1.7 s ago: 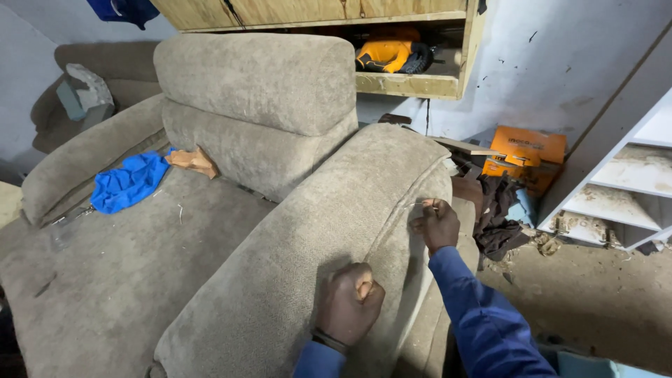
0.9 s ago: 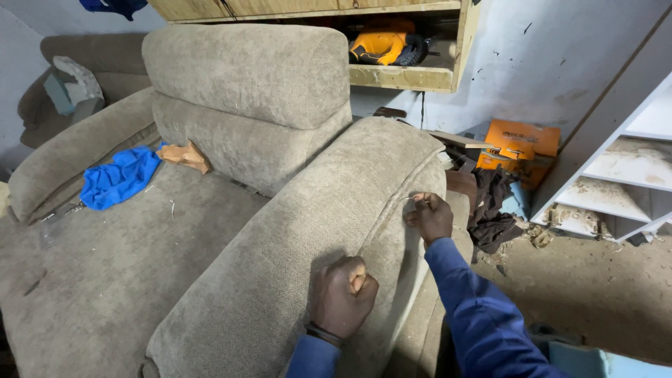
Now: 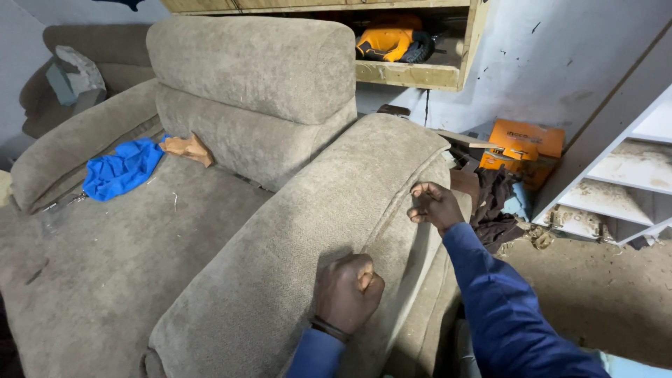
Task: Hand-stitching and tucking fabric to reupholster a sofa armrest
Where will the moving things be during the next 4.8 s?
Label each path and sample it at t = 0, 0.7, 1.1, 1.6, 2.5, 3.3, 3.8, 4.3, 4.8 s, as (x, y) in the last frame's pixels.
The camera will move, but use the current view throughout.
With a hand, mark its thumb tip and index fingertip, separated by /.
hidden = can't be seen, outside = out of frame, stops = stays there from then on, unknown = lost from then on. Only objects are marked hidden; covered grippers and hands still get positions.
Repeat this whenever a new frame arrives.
curved needle with thread: (413, 194) (416, 194) (405, 196) (408, 194) (405, 204) (413, 215) (413, 208) (420, 221) (417, 224)
left hand: (369, 278)/(358, 288) (449, 318)/(437, 287) (392, 222)/(396, 213) (399, 209)/(398, 207) (401, 196)/(397, 204) (405, 220)/(401, 213) (400, 235)/(393, 237) (404, 235)/(394, 237) (410, 229)/(406, 222)
right hand: (418, 198)/(414, 195) (422, 195)/(428, 194) (411, 192)/(414, 191) (413, 188)/(414, 186) (418, 211)/(401, 214) (438, 206)/(420, 215) (418, 213)/(404, 225) (455, 210)/(436, 208) (452, 210)/(433, 210)

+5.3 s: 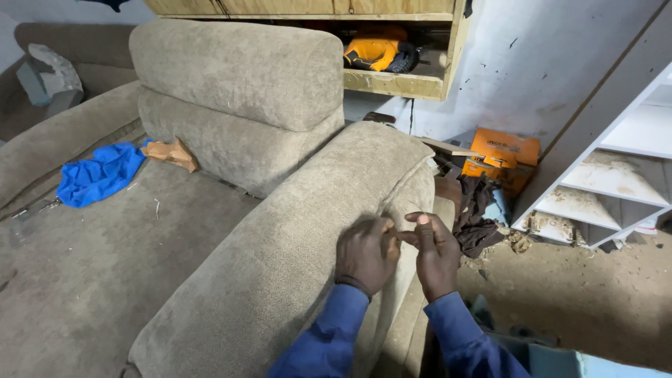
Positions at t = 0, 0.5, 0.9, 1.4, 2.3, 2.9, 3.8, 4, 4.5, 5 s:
curved needle with thread: (403, 226) (393, 229) (385, 232) (377, 235) (372, 245) (419, 219) (405, 202) (403, 204) (401, 204) (396, 208)
left hand: (395, 241)/(392, 229) (415, 275)/(392, 284) (369, 258)/(348, 272) (382, 290)/(372, 288) (373, 299)/(369, 297) (415, 259)/(416, 267) (392, 269)/(389, 264) stops
right hand: (425, 216)/(406, 217) (477, 223)/(464, 226) (457, 242)/(456, 247) (381, 240)/(381, 233) (378, 250)/(377, 241) (435, 213)/(431, 213) (409, 203)/(405, 200) (407, 203)/(403, 203) (407, 204)/(405, 201) (400, 213)/(395, 209)

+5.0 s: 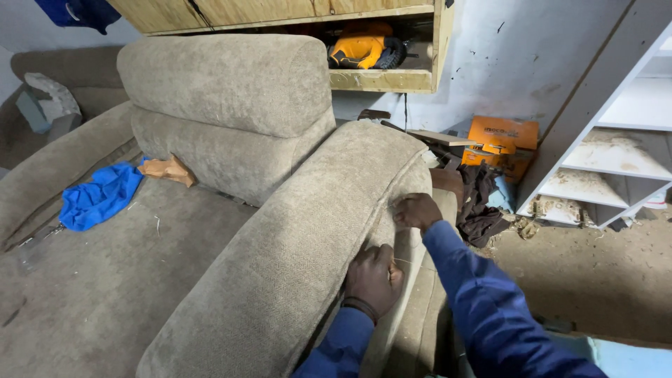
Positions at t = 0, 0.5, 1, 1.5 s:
right hand: (400, 210)/(394, 206) (401, 204)/(405, 196) (389, 204)/(397, 204) (408, 199)/(412, 204)

